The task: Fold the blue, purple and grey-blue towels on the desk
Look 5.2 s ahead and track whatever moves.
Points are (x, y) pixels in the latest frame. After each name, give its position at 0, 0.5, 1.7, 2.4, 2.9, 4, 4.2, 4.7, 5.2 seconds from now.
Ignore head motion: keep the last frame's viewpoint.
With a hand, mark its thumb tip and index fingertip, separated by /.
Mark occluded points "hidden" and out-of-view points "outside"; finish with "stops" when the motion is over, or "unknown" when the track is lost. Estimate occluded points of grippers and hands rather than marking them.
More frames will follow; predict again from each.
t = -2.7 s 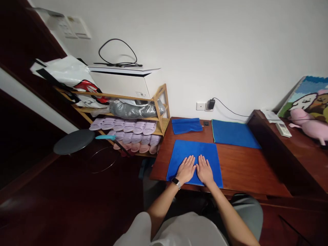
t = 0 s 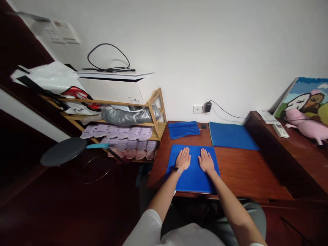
left hand: (190, 155)/(189, 148) (179, 151)/(177, 144) (194, 148)/(193, 142) (176, 149)/(174, 143) (217, 166)/(216, 157) (178, 153)/(176, 146) (199, 165)/(197, 156) (174, 173)/(172, 164) (192, 176)/(190, 166)
right hand: (200, 156)/(202, 149) (208, 155)/(211, 149) (213, 157)/(212, 150) (207, 153)/(207, 147) (212, 155)/(209, 151) (206, 159)/(206, 152) (206, 160)/(206, 152) (206, 160)/(206, 152) (204, 172)/(205, 163)

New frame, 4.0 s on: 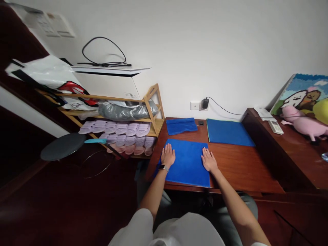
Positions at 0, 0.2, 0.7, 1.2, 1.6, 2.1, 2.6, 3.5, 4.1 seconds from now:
left hand: (175, 149)/(173, 143) (194, 161)/(193, 152) (170, 168)/(168, 159) (187, 171)/(186, 161) (167, 166)/(165, 157) (165, 163)/(162, 155) (169, 155)/(167, 148) (161, 177)/(160, 175) (162, 176)/(161, 177)
right hand: (202, 155)/(202, 148) (202, 156)/(202, 149) (202, 155)/(202, 148) (200, 167)/(201, 158) (199, 166)/(201, 157) (199, 165)/(201, 157) (199, 156)/(201, 149) (213, 179)/(216, 181) (214, 182)/(212, 182)

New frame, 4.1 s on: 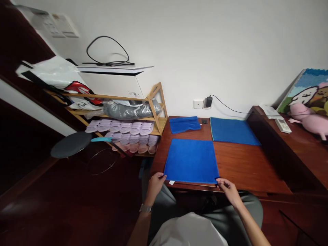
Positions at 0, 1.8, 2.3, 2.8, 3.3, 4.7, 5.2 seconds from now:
blue towel: (191, 161) (235, 126) (234, 130) stops
blue towel: (184, 124) (184, 124) (184, 124) (184, 124) (187, 147) (199, 132) (209, 141)
left hand: (166, 175)/(165, 175) (219, 131)/(218, 131) (209, 142)/(210, 141) (176, 133)/(177, 131) (195, 163)/(196, 165) (135, 125)/(136, 121) unknown

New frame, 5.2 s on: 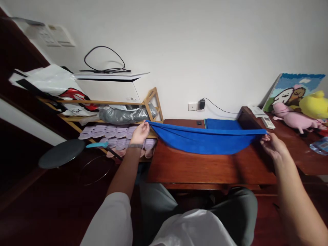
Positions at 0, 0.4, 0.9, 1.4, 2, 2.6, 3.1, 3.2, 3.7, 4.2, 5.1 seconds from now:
blue towel: (204, 141) (200, 149) (198, 163) stops
right hand: (264, 133)/(270, 134) (259, 164)/(260, 164) (255, 182)/(254, 179) (244, 156)/(244, 159) (242, 153)/(241, 149) (230, 152)/(230, 148) (226, 150)/(227, 146) (226, 151)/(227, 146) (223, 149)/(225, 145) (214, 148)/(216, 144) (224, 150)/(228, 145)

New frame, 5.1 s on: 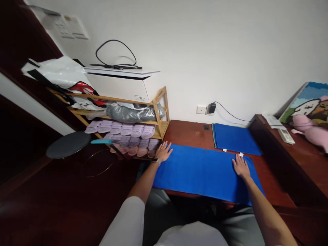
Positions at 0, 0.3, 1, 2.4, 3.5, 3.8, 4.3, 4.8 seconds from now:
left hand: (172, 149)/(171, 143) (185, 150)/(185, 144) (171, 149)/(170, 142) (172, 149)/(171, 143) (175, 157)/(174, 150) (169, 157)/(168, 150) (191, 171)/(191, 162) (169, 168)/(167, 159)
right hand: (233, 159)/(237, 154) (217, 156)/(219, 150) (241, 161)/(243, 155) (235, 159)/(237, 154) (233, 167)/(235, 161) (250, 171)/(254, 166) (196, 174)/(198, 164) (248, 181)/(253, 175)

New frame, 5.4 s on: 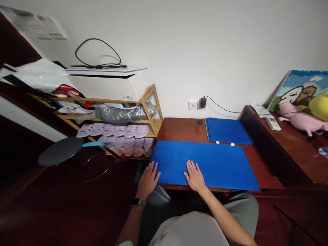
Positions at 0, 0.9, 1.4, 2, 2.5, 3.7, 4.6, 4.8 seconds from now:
left hand: (160, 173)/(158, 162) (168, 152)/(169, 145) (168, 148)/(166, 141) (176, 148)/(176, 141) (170, 149)/(169, 142) (172, 146)/(171, 140) (174, 147)/(172, 140) (182, 155)/(182, 148)
right hand: (184, 172)/(186, 161) (214, 153)/(215, 146) (236, 152)/(239, 147) (218, 149)/(220, 143) (215, 151)/(217, 145) (208, 149)/(210, 144) (215, 150)/(217, 143) (186, 159)/(187, 151)

